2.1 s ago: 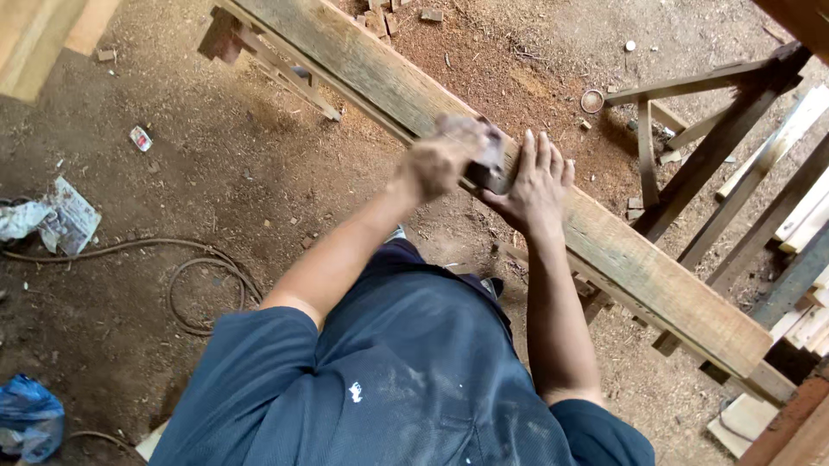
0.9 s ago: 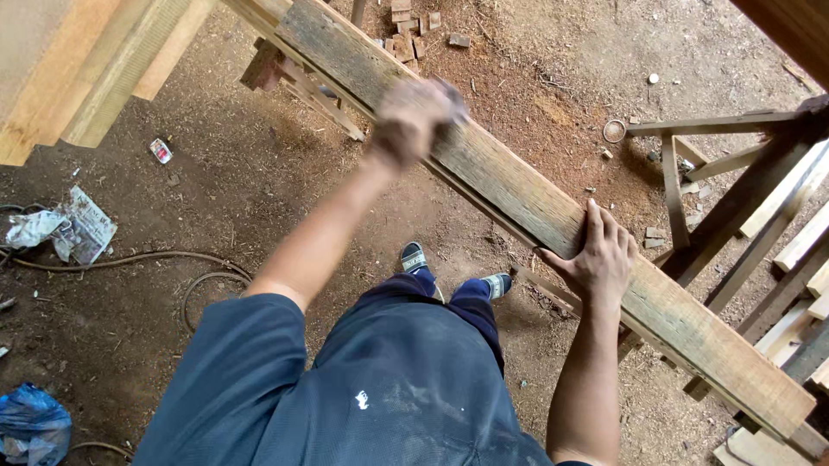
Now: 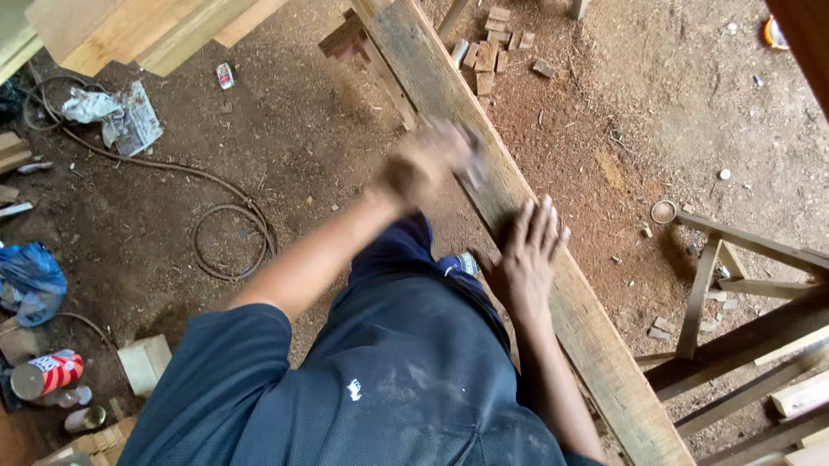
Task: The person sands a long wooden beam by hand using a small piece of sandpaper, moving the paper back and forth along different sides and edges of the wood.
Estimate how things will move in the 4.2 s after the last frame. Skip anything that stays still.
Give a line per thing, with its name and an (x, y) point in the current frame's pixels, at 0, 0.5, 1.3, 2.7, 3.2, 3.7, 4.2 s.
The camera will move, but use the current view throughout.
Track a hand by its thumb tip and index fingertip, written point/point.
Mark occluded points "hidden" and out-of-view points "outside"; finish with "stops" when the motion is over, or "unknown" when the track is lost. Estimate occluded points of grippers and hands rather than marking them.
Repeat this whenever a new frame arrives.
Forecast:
small folded piece of dark sandpaper: (469, 153) (416, 91) (427, 74) (402, 88) (529, 289) (487, 215) (472, 176)
left hand: (450, 143)/(460, 138) (390, 80)/(407, 66) (419, 93)/(434, 83) outside/(370, 15) (425, 118)/(446, 71) (424, 75)/(439, 66) (423, 68)/(431, 62)
right hand: (471, 250)/(536, 202) (466, 240)/(535, 197) (447, 228)/(519, 186) (364, 124)/(417, 78) (473, 254)/(532, 267) (419, 206)/(492, 198) (401, 177)/(472, 161)

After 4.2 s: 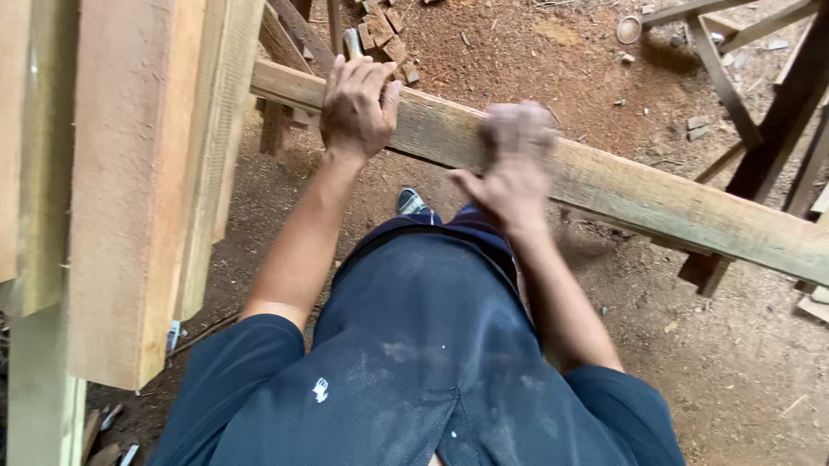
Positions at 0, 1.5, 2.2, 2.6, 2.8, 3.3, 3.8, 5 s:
small folded piece of dark sandpaper: (508, 126) (434, 120) (398, 169) (547, 168) (470, 184) (652, 266) (722, 304) (657, 263)
left hand: (393, 78)/(390, 66) (377, 145)/(351, 105) (369, 134)/(366, 114) (276, 136)/(258, 113) (344, 169)/(316, 114) (471, 247)/(484, 176) (469, 238)/(481, 166) (484, 246)/(495, 169)
right hand: (447, 177)/(500, 114) (415, 185)/(438, 104) (388, 217)/(411, 151) (482, 194)/(552, 154) (422, 232)/(475, 178) (592, 247)/(651, 233) (659, 284)/(710, 271) (584, 250)/(647, 234)

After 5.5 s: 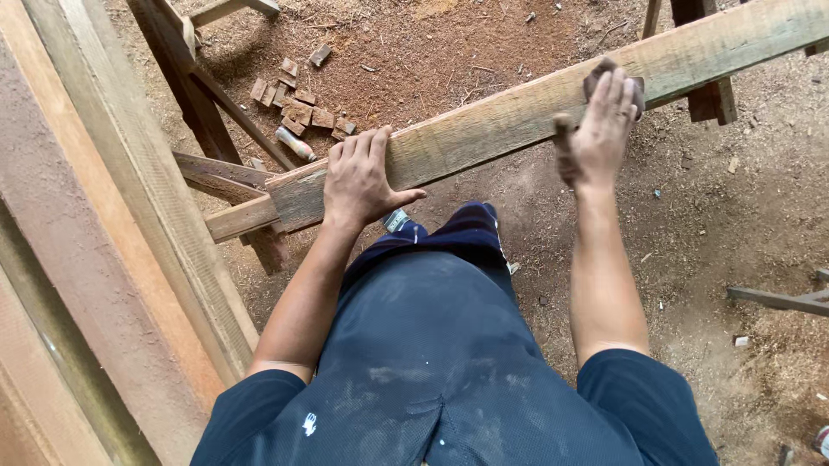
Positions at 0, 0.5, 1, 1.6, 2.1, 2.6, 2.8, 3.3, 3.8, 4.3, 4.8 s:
small folded piece of dark sandpaper: (611, 87) (681, 86) (722, 66) (554, 107) (394, 137) (333, 195) (397, 176) (491, 151) (496, 156) (523, 128) (621, 84)
left hand: (425, 200)/(382, 126) (422, 213)/(385, 132) (488, 201)/(466, 123) (420, 216)/(369, 174) (294, 175)/(282, 169) (289, 175)/(282, 168) (289, 177)/(283, 168) (323, 162)/(308, 154) (451, 195)/(410, 150) (465, 216)/(437, 181) (435, 203)/(393, 124)
right hand: (528, 130)/(578, 71) (586, 143)/(644, 78) (638, 120)/(680, 56) (510, 182)/(525, 107) (393, 220)/(388, 144) (370, 267)/(341, 192) (408, 256)/(391, 171) (467, 218)/(486, 142) (485, 229)/(503, 156) (487, 203)/(508, 124) (572, 133)/(590, 70)

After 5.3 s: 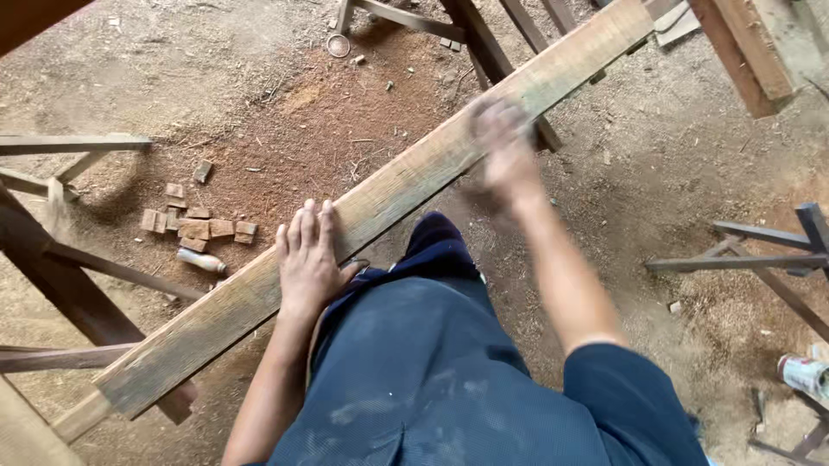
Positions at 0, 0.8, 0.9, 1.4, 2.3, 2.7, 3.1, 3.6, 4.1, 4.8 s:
small folded piece of dark sandpaper: (499, 120) (581, 47) (525, 87) (517, 111) (481, 141) (477, 171) (312, 246) (337, 259) (348, 227) (370, 243)
left hand: (371, 268)/(327, 202) (435, 225)/(400, 162) (437, 217)/(405, 157) (481, 198)/(446, 130) (483, 197)/(459, 133) (466, 189)/(469, 157) (316, 233)/(312, 210) (328, 266)/(330, 259) (350, 254)/(343, 230) (352, 259)/(365, 237)
right hand: (467, 163)/(496, 119) (527, 103)/(557, 48) (490, 159)/(512, 109) (495, 169)/(516, 108) (474, 205)/(479, 160) (522, 95)/(522, 40) (466, 123)/(478, 106) (451, 103)/(473, 97) (450, 83)/(467, 76) (412, 146)/(394, 106)

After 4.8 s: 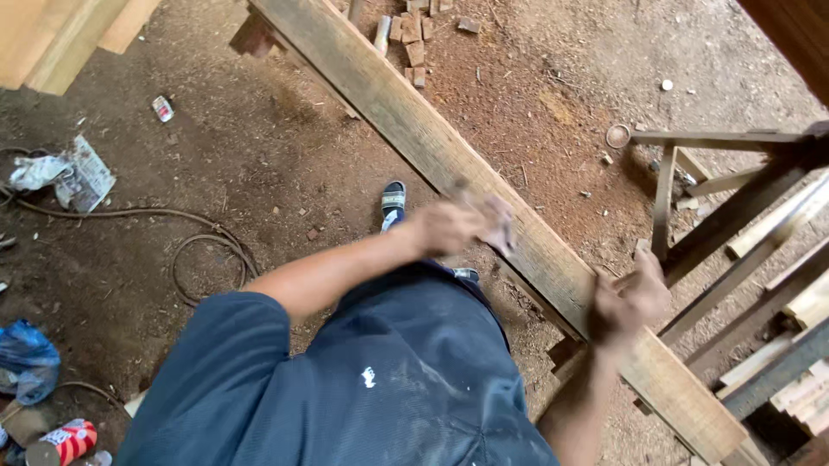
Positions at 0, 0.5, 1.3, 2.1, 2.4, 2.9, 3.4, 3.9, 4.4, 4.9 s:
small folded piece of dark sandpaper: (499, 229) (441, 175) (386, 112) (341, 21) (350, 35) (393, 103) (345, 8) (422, 124) (399, 84) (348, 32)
left hand: (480, 210)/(504, 223) (413, 140)/(428, 115) (354, 96)/(369, 73) (341, 39)/(352, 36) (346, 47)/(359, 37) (366, 76)/(397, 76) (350, 39)/(375, 53) (402, 99)/(426, 100) (375, 68)/(393, 59) (345, 47)/(356, 21)
right hand: (593, 268)/(634, 247) (436, 197)/(493, 137) (429, 192)/(483, 127) (386, 137)/(429, 77) (390, 139)/(431, 80) (391, 138)/(433, 78) (393, 143)/(435, 83) (432, 131)/(471, 62) (452, 122)/(476, 60) (462, 119)/(470, 69)

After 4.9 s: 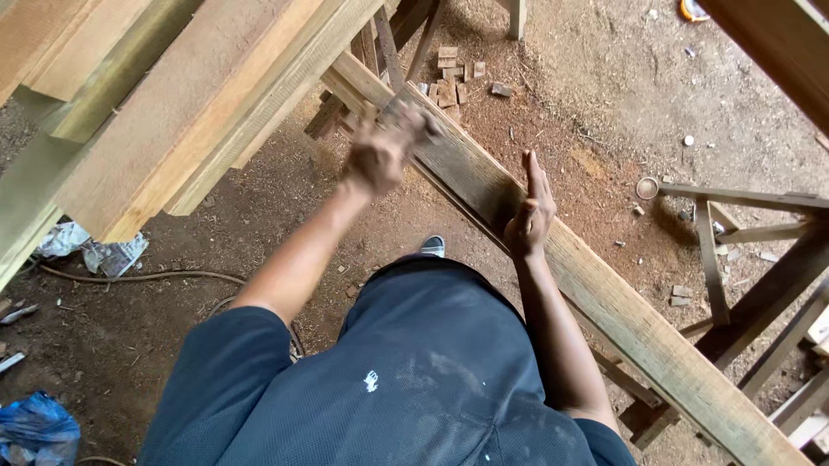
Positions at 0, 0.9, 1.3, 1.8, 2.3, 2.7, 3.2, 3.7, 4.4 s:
small folded piece of dark sandpaper: (421, 127) (415, 125) (455, 168) (457, 199) (509, 277) (421, 188) (528, 285) (568, 346) (563, 358)
left hand: (419, 141)/(427, 117) (420, 153)/(418, 120) (442, 168)/(436, 174) (407, 137)/(419, 114) (416, 142)/(420, 122) (413, 134)/(417, 122) (410, 132)/(411, 119) (411, 135)/(413, 121) (411, 146)/(413, 125)
right hand: (534, 205)/(532, 152) (530, 208)/(516, 178) (492, 204)/(517, 171) (450, 215)/(463, 180) (467, 284)/(488, 267) (387, 229)/(408, 204) (480, 284)/(505, 268) (532, 332)/(553, 321) (524, 334)/(545, 328)

